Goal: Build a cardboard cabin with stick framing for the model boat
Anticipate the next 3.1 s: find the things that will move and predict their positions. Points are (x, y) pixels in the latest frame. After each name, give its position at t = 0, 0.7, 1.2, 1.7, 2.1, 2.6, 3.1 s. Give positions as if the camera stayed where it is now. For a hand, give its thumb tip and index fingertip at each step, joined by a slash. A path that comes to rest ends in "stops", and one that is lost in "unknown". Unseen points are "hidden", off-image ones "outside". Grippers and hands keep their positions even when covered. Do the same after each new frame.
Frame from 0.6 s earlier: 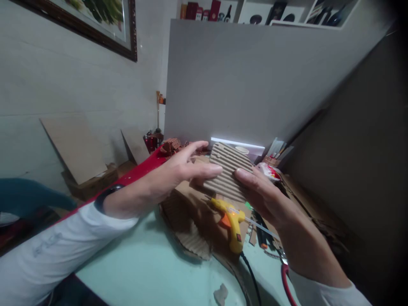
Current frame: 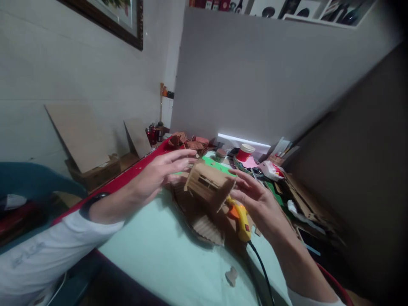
cardboard cabin with corrugated roof: (209, 186) (194, 200) (195, 203) (211, 204) (226, 212) (229, 207) (231, 206)
left hand: (192, 159)/(198, 152) (180, 175)/(187, 172) (182, 178)/(187, 174) (183, 258)/(183, 162) (218, 249)/(204, 157) (231, 227)/(208, 153) (237, 210)/(215, 153)
right hand: (231, 190)/(229, 171) (213, 211)/(210, 193) (212, 215)/(207, 198) (216, 232)/(238, 179) (222, 254)/(255, 171) (226, 252)/(251, 166) (239, 232)/(253, 165)

